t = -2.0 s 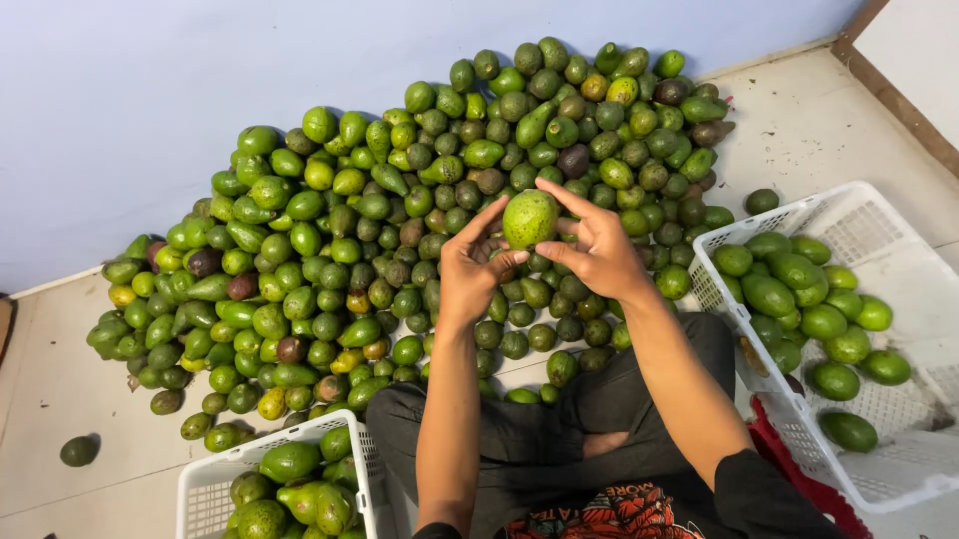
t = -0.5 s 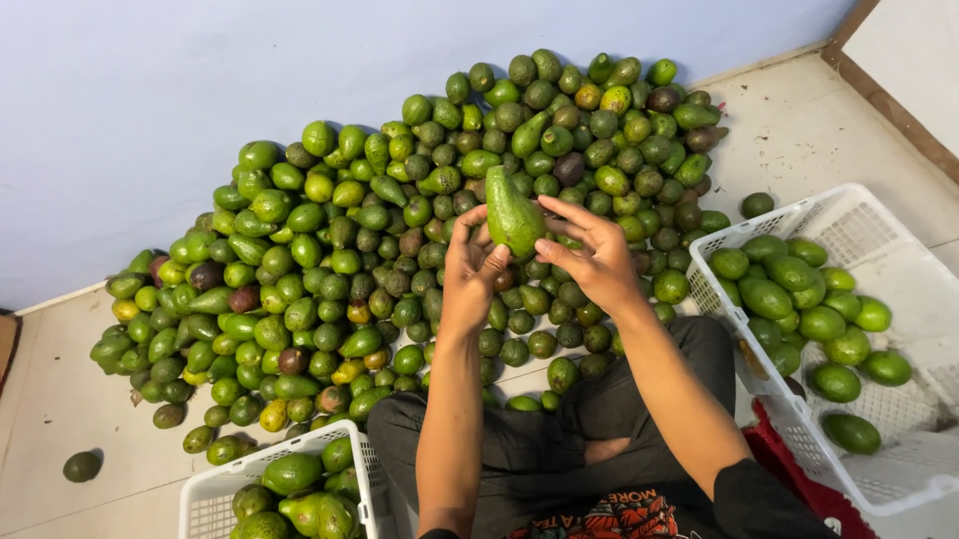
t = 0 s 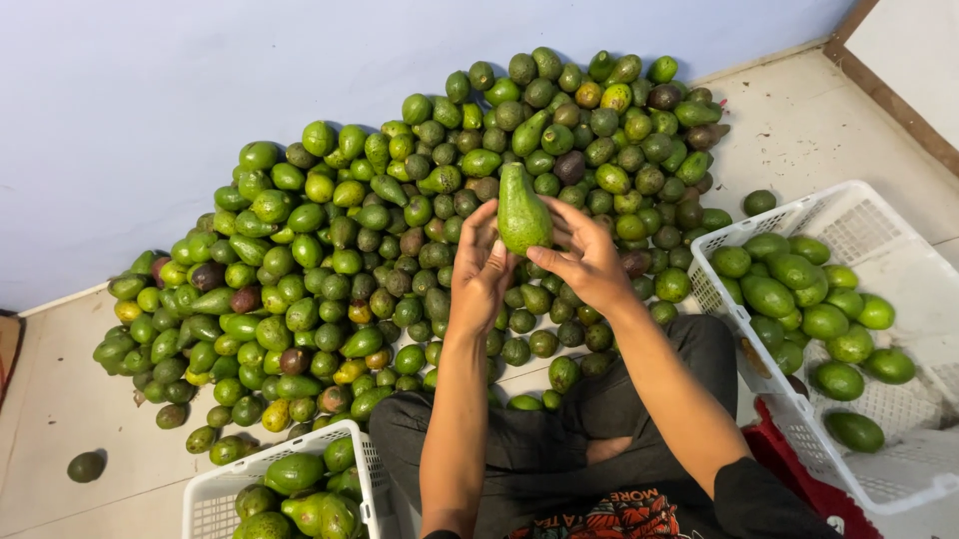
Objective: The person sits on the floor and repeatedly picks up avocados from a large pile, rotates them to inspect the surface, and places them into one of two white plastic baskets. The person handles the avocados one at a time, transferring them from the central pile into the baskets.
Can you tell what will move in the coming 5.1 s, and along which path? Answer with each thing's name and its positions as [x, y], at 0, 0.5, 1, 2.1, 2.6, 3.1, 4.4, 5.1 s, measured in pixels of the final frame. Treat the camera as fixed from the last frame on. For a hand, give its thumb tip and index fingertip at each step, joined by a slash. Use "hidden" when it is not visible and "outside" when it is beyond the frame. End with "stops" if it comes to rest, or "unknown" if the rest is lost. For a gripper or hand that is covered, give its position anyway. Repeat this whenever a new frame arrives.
long-necked speckled green avocado: [521, 213] [508, 219] [509, 216] [516, 211] [512, 204] [504, 204] [494, 228] [497, 233]
left hand: [502, 238]/[496, 202] [536, 248]/[490, 211] [499, 240]/[494, 215] [509, 240]/[496, 208] [524, 235]/[486, 210] [487, 225]/[496, 199] [487, 258]/[467, 222] [490, 251]/[470, 210]
right hand: [529, 251]/[536, 197] [518, 269]/[524, 211] [507, 255]/[528, 198] [512, 248]/[526, 199] [528, 250]/[538, 190] [510, 240]/[517, 193] [505, 250]/[515, 200] [505, 256]/[514, 209]

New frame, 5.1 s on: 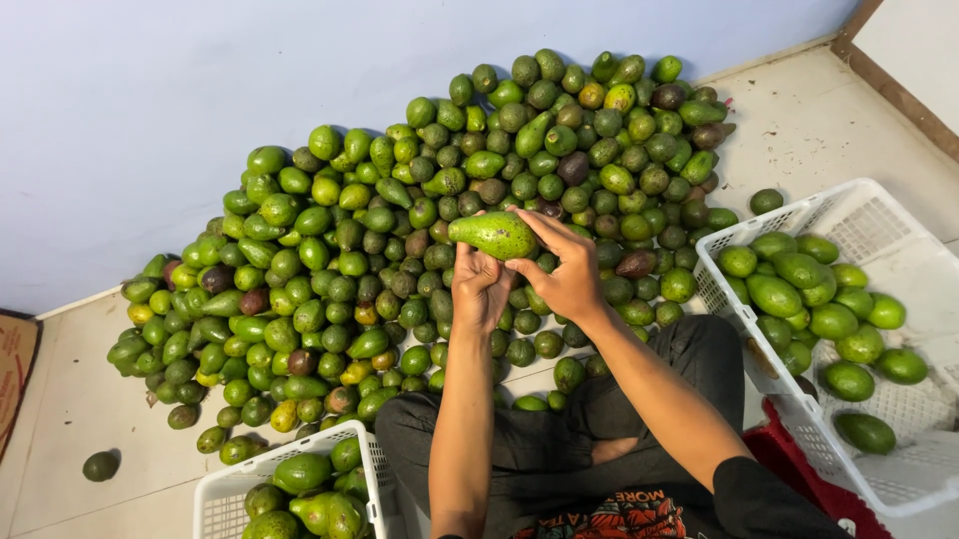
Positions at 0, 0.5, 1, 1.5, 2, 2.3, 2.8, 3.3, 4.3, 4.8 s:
long-necked speckled green avocado: [498, 234] [497, 234] [502, 234] [527, 236] [371, 386] [290, 521] outside hidden hidden hidden
pear-shaped green avocado with dark marks: hidden hidden hidden hidden hidden [441, 378] [441, 378] [440, 379] [447, 313] [490, 248]
left hand: [492, 252]/[472, 212] [489, 258]/[471, 226] [497, 257]/[480, 228] [521, 260]/[509, 235] [370, 400]/[364, 383] [286, 521]/[289, 518] outside [438, 385]/[431, 381] [437, 315]/[452, 314] [477, 254]/[494, 248]
right hand: [505, 257]/[514, 210] [507, 257]/[515, 210] [517, 258]/[527, 213] [538, 257]/[553, 215] [391, 404]/[382, 372] [339, 536]/[305, 499] outside/[328, 538] [447, 379]/[432, 368] [470, 303]/[459, 291] [507, 249]/[508, 227]

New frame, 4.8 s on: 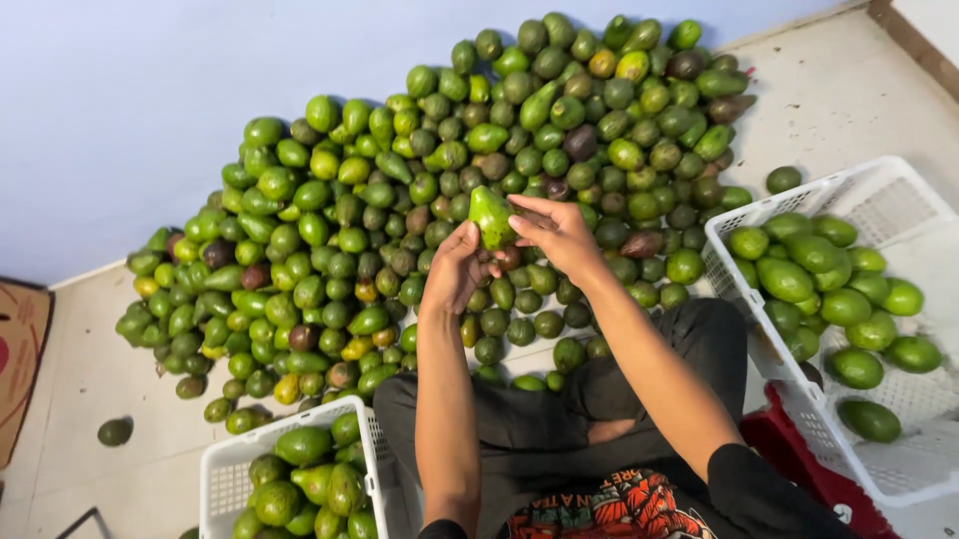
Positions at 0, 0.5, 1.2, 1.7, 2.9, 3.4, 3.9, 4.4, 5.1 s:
pear-shaped green avocado with dark marks: [491, 217] [508, 214] [517, 201] [512, 209] [499, 200] [488, 205] [491, 206] [500, 203] [499, 208]
left hand: [479, 223]/[496, 218] [505, 238]/[496, 180] [527, 228]/[496, 174] [511, 233]/[484, 178] [485, 220]/[477, 170] [460, 223]/[478, 183] [458, 225]/[478, 181] [464, 212]/[484, 167] [504, 229]/[473, 177]
right hand: [509, 217]/[510, 196] [530, 192]/[520, 191] [518, 234]/[530, 168] [548, 229]/[530, 175] [503, 243]/[532, 180] [498, 243]/[519, 195] [499, 243]/[521, 191] [500, 241]/[521, 175] [509, 243]/[536, 177]

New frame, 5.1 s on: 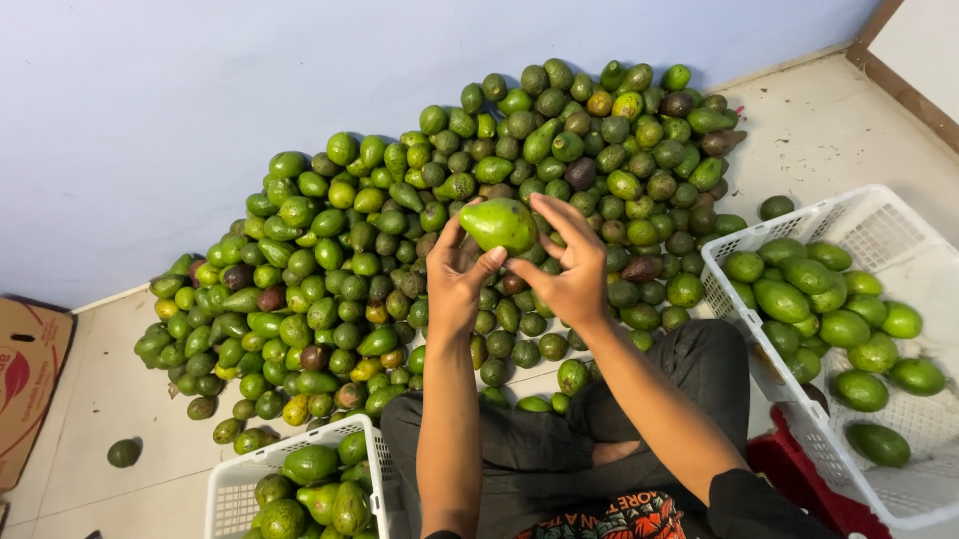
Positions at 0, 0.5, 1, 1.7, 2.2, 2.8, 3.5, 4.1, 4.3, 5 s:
pear-shaped green avocado with dark marks: [499, 225] [505, 236] [505, 241] [498, 250] [359, 405] [309, 515] [319, 505] stops
glossy tapered green avocado: [378, 341] [378, 341] [378, 341] [378, 341] [378, 341] [378, 341] [379, 346] [432, 313] [463, 285] [519, 253]
left hand: [505, 246]/[477, 200] [507, 264]/[478, 211] [498, 265]/[477, 217] [501, 276]/[476, 233] [373, 416]/[340, 394] [283, 520]/[279, 533] [386, 329]/[378, 353] [447, 331]/[428, 305] [468, 307]/[453, 269] [510, 278]/[503, 224]
right hand: [509, 258]/[532, 198] [516, 268]/[531, 209] [518, 267]/[522, 218] [510, 274]/[516, 222] [370, 415]/[366, 374] [387, 511]/[363, 489] [425, 390]/[416, 371] [457, 321]/[456, 297] [482, 304]/[483, 278] [535, 283]/[543, 236]

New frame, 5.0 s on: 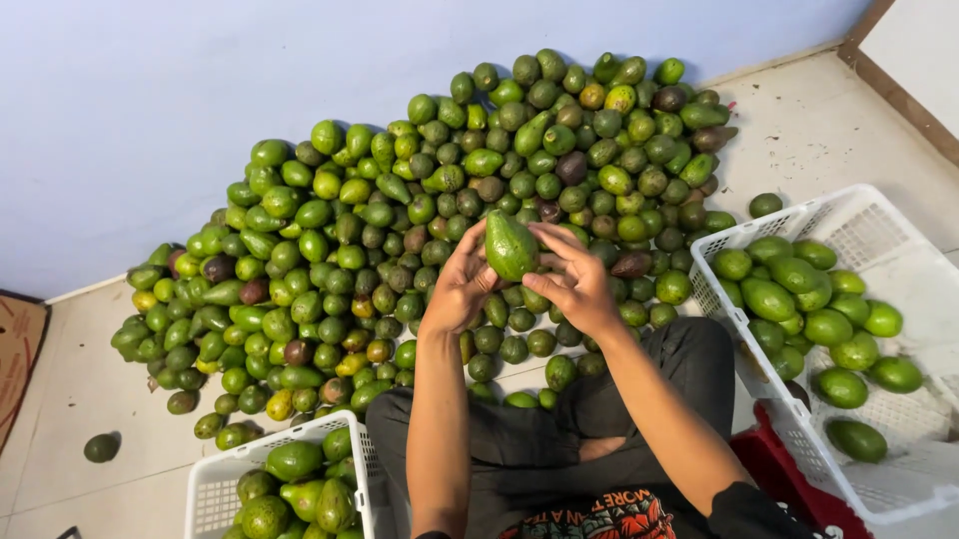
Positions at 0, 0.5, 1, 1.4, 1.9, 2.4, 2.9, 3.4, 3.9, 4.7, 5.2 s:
glossy tapered green avocado: [509, 246] [515, 231] [516, 251] [519, 258] [507, 280] [503, 254] [503, 246] [533, 242] [531, 241] [534, 235] [514, 198]
left hand: [500, 271]/[494, 216] [497, 249]/[499, 218] [516, 268]/[512, 231] [506, 268]/[479, 208] [485, 263]/[509, 268] [492, 275]/[481, 231] [511, 277]/[480, 228] [548, 286]/[508, 234] [543, 278]/[509, 224] [552, 274]/[509, 203] [520, 232]/[488, 174]
right hand: [525, 277]/[534, 228] [525, 265]/[541, 219] [541, 263]/[538, 225] [535, 264]/[528, 231] [516, 290]/[507, 254] [528, 277]/[531, 236] [524, 279]/[532, 235] [540, 259]/[531, 242] [553, 244]/[543, 248] [544, 246]/[550, 259] [501, 230]/[506, 205]

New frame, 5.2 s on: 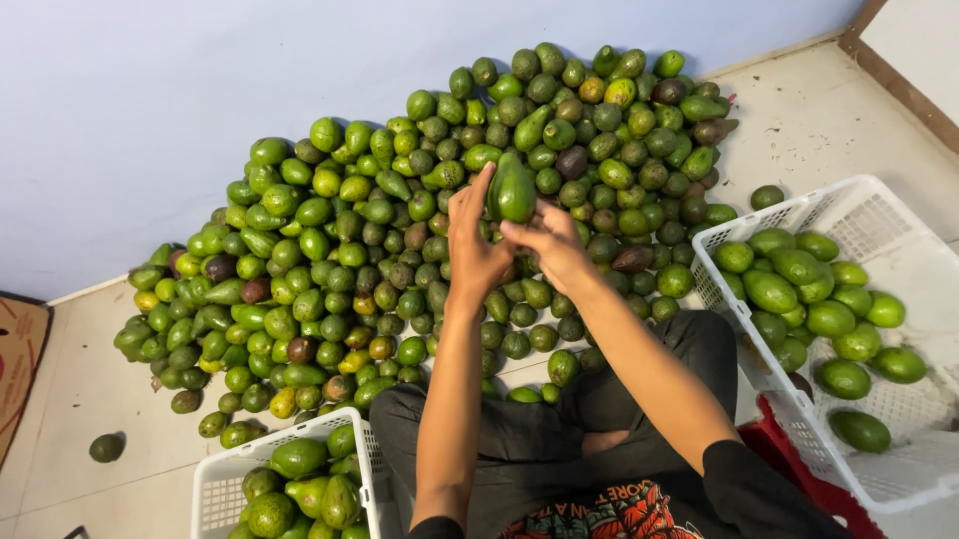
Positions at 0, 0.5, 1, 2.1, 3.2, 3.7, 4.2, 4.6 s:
glossy tapered green avocado: [512, 190] [517, 194] [578, 230] [826, 302] hidden hidden hidden hidden
small oval bright green avocado: [523, 395] [523, 395] [523, 395] [523, 395] [523, 380] [513, 338] [516, 233] [511, 208]
left hand: [519, 224]/[486, 166] [532, 230]/[499, 169] [586, 267]/[568, 208] [689, 381]/[691, 348] [637, 409]/[644, 375] [624, 397]/[625, 377] [520, 262]/[490, 222] [509, 232]/[485, 196]
right hand: [500, 222]/[505, 197] [522, 206]/[505, 193] [580, 243]/[579, 220] [803, 295]/[831, 286] [528, 392]/[515, 374] [517, 351]/[504, 322] [531, 242]/[523, 212] [516, 222]/[512, 181]

